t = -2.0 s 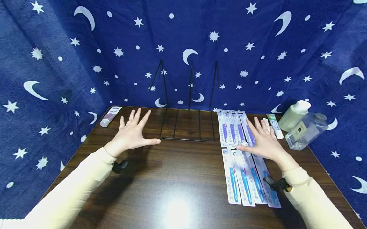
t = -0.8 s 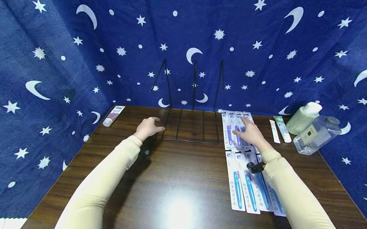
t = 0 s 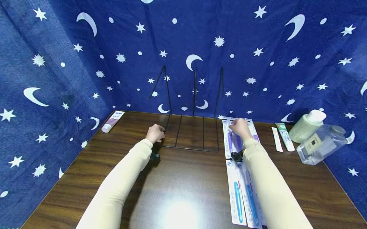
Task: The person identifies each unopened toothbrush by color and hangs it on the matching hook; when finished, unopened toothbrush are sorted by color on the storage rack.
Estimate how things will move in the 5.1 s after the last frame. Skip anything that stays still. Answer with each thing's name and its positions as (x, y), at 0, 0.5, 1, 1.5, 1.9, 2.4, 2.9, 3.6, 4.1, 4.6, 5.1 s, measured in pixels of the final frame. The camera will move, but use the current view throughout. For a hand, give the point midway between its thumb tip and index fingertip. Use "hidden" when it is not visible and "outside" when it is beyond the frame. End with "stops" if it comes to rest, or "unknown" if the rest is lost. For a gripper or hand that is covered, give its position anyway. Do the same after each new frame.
purple toothbrush pack: (229, 135) (227, 136) (226, 132) (228, 123) (230, 118) (231, 113) (217, 121) (197, 122) (192, 117) (190, 105) (192, 94)
right hand: (230, 126) (229, 127) (229, 124) (230, 112) (236, 111) (239, 105) (224, 112) (199, 117) (195, 112) (194, 100) (196, 89)

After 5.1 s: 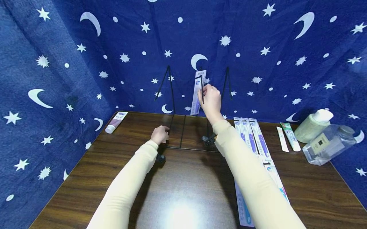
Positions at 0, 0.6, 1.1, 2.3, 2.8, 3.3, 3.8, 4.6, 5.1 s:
purple toothbrush pack: (241, 134) (241, 134) (241, 134) (241, 135) (246, 122) (245, 116) (241, 114) (209, 123) (201, 116)
right hand: (201, 90) (229, 106) (250, 122) (244, 129) (250, 113) (252, 111) (249, 108) (213, 118) (204, 113)

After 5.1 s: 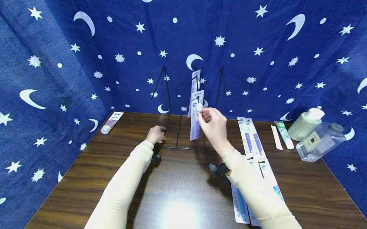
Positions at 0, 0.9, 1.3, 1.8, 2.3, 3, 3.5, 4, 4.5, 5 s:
purple toothbrush pack: (196, 116) (192, 99) stops
purple toothbrush pack: (247, 137) (247, 137) (247, 137) (247, 137) (247, 137) (248, 135) (246, 134) (248, 126) (248, 116) (240, 111)
right hand: (199, 113) (196, 95) (201, 98) (230, 112) (250, 122) (248, 125) (247, 128) (252, 115) (255, 109) (249, 106)

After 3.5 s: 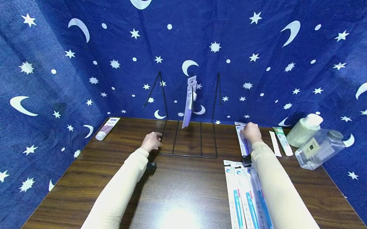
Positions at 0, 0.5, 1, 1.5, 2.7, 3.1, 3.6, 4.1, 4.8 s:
purple toothbrush pack: (243, 140) (245, 132) (245, 122) (236, 117) (193, 126) (190, 114) (190, 112) stops
right hand: (245, 134) (249, 120) (252, 114) (245, 112) (196, 122) (193, 112) (194, 106) (213, 116) (257, 132)

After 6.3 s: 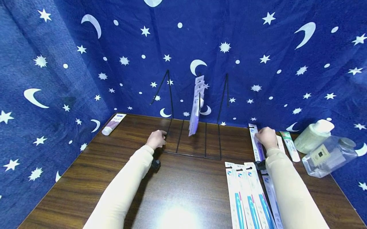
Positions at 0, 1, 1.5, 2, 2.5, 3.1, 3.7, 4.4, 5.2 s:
purple toothbrush pack: (257, 144) (272, 126) (258, 125) (223, 131) (201, 130) (197, 119) (197, 114) stops
right hand: (261, 138) (282, 122) (268, 120) (232, 127) (206, 125) (201, 116) (202, 112) (230, 142) (237, 180)

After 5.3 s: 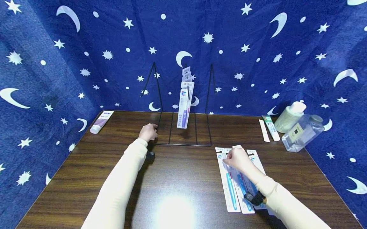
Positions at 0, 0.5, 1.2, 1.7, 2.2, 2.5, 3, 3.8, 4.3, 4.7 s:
blue toothbrush pack: (228, 179) (227, 177) (226, 157) (220, 131) (213, 118) (210, 111) (210, 104) (210, 91) stops
right hand: (227, 164) (227, 162) (229, 145) (227, 130) (220, 114) (216, 109) (215, 100) (214, 87) (221, 100) (225, 122)

